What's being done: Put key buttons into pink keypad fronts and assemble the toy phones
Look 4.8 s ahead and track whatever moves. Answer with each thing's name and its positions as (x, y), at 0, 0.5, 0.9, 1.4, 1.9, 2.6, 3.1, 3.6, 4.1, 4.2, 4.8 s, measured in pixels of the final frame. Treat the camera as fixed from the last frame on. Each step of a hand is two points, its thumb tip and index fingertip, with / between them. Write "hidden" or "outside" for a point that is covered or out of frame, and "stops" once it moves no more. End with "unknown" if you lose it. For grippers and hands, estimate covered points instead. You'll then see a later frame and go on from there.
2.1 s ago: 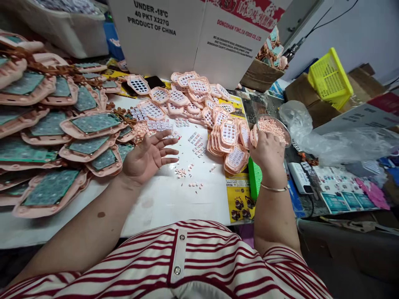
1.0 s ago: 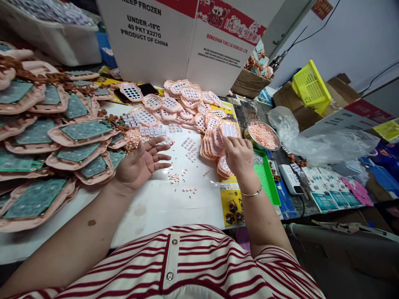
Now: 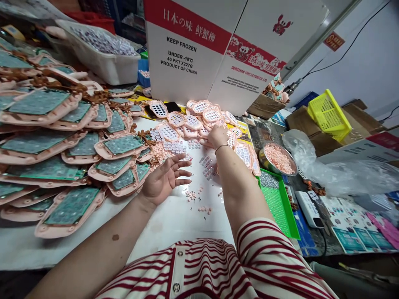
pink keypad front: hidden (191, 124) (198, 126) (190, 159) (169, 160) (157, 165) (174, 173) (180, 173) (176, 171) (176, 172) (170, 168)
left hand: (172, 158)/(185, 155) (169, 157)/(183, 155) (164, 153)/(173, 149) (190, 175)/(176, 147) (180, 170)/(169, 142) (136, 143)/(166, 145) (162, 153)/(185, 155) (170, 169)/(189, 161) (160, 168)/(183, 156) (163, 170)/(184, 156) (154, 157)/(178, 153)
right hand: (207, 133)/(212, 126) (192, 138)/(187, 130) (202, 122)/(197, 111) (207, 156)/(209, 146) (192, 167)/(189, 160) (187, 178)/(190, 178) (194, 182)/(190, 177) (180, 197)/(175, 186) (177, 200)/(175, 184) (177, 199)/(175, 184) (189, 184)/(185, 173)

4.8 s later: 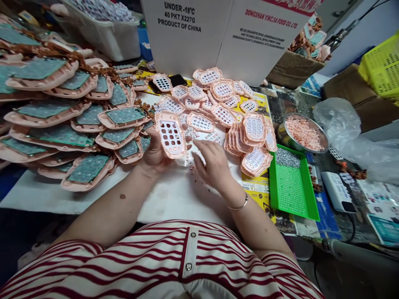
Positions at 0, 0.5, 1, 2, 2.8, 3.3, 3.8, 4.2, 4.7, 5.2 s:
pink keypad front: (171, 135) (158, 125) (154, 124) (159, 128) (182, 140) (205, 136) (221, 141) (214, 148) (215, 138) (215, 138)
white key button sheet: (215, 141) (215, 141) (215, 141) (209, 141) (180, 136) hidden hidden hidden hidden hidden
white key button sheet: hidden hidden hidden hidden hidden hidden hidden hidden (189, 131) (200, 144)
left hand: (150, 119)/(180, 121) (124, 105)/(162, 105) (118, 99)/(162, 103) (132, 108)/(167, 112) (171, 129)/(191, 131) (173, 126)/(186, 120) (215, 143)/(217, 135) (207, 134)/(210, 112) (190, 120)/(177, 102) (195, 120)/(196, 112)
right hand: (193, 155)/(191, 145) (206, 131)/(204, 132) (200, 124)/(201, 124) (206, 147)/(207, 142) (185, 153)/(176, 145) (204, 155)/(200, 145) (222, 158)/(217, 148) (212, 161)/(211, 156) (184, 139)/(185, 121) (207, 145)/(205, 142)

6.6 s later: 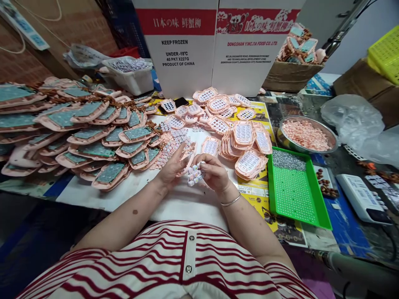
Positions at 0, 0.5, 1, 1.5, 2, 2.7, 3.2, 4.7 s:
pink keypad front: (183, 151) (187, 160) (187, 158) (178, 152) (146, 137) (152, 143) (162, 145) (192, 140)
white key button sheet: (194, 174) (189, 156) (187, 154) (178, 150) (146, 136) (152, 141) (162, 144) (192, 140)
right hand: (202, 164)/(198, 166) (197, 154)/(196, 152) (186, 167)/(179, 161) (175, 178)/(177, 155) (192, 155)/(194, 160) (184, 151)/(181, 152) (162, 172)/(163, 160) (208, 121)/(209, 123)

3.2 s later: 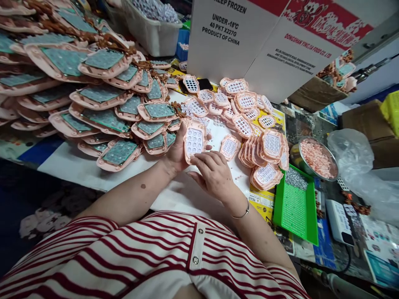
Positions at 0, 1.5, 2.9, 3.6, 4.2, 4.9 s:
pink keypad front: (195, 142) (230, 146) stops
pink keypad front: hidden hidden (189, 136) (201, 146) (195, 137) (177, 126)
white key button sheet: (195, 140) (229, 146) stops
left hand: (179, 118)/(202, 129) (182, 117)/(201, 125) (185, 125)/(196, 121) (196, 132)/(210, 136) (188, 126)/(202, 127) (160, 109)/(182, 100)
right hand: (189, 172)/(190, 158) (238, 123)/(236, 125) (207, 171)/(208, 175) (201, 167)/(196, 159) (211, 164)/(208, 149) (197, 160)/(198, 160)

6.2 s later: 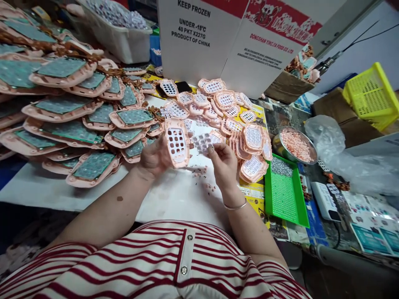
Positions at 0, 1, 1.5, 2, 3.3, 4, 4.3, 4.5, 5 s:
pink keypad front: (177, 144) (183, 148) (181, 151) (183, 150) (186, 151) (153, 123) (152, 121) (161, 127) (195, 150)
white key button sheet: (203, 143) (198, 151) (186, 146) (183, 146) (185, 147) (153, 121) (152, 120) (160, 126) (196, 148)
left hand: (166, 132)/(181, 123) (175, 141)/(189, 133) (172, 139)/(188, 141) (175, 139)/(190, 136) (176, 144)/(189, 142) (142, 116)/(161, 106) (139, 111)/(160, 102) (149, 118)/(167, 107) (182, 136)/(198, 139)
right hand: (210, 149)/(211, 148) (213, 158)/(202, 158) (188, 148)/(188, 142) (191, 163)/(181, 154) (170, 187)/(177, 152) (197, 114)/(194, 111) (191, 120)/(185, 120) (191, 129)/(187, 120) (204, 164)/(196, 150)

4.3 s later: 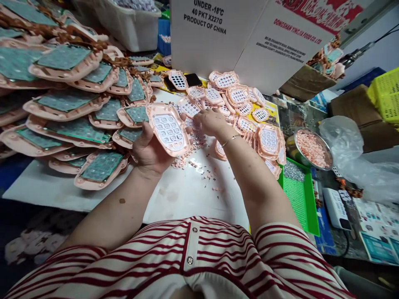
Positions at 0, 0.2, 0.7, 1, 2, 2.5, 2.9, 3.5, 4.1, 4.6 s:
pink keypad front: (168, 130) (178, 137) (211, 158) (229, 144) stops
pink keypad front: hidden hidden hidden hidden (175, 138) (177, 134) (191, 148) (196, 161) (195, 156) (187, 144)
white key button sheet: (168, 129) (177, 135) (211, 156) (229, 143) stops
white key button sheet: hidden hidden hidden hidden hidden (207, 120) (211, 144) (200, 151) (194, 152) (187, 141)
left hand: (152, 114)/(173, 102) (162, 122)/(180, 108) (196, 141)/(210, 142) (188, 134)/(198, 130) (173, 122)/(179, 122) (165, 115)/(178, 112) (188, 136)/(194, 129) (194, 137)/(204, 145) (191, 142)/(205, 138) (171, 125)/(197, 129)
right hand: (202, 119)/(194, 118) (205, 132)/(199, 121) (215, 169)/(207, 154) (221, 147)/(225, 147) (196, 147)/(191, 139) (208, 123)/(206, 123) (219, 143)/(219, 144) (210, 155)/(199, 146) (208, 173)/(198, 146) (211, 168)/(187, 146)

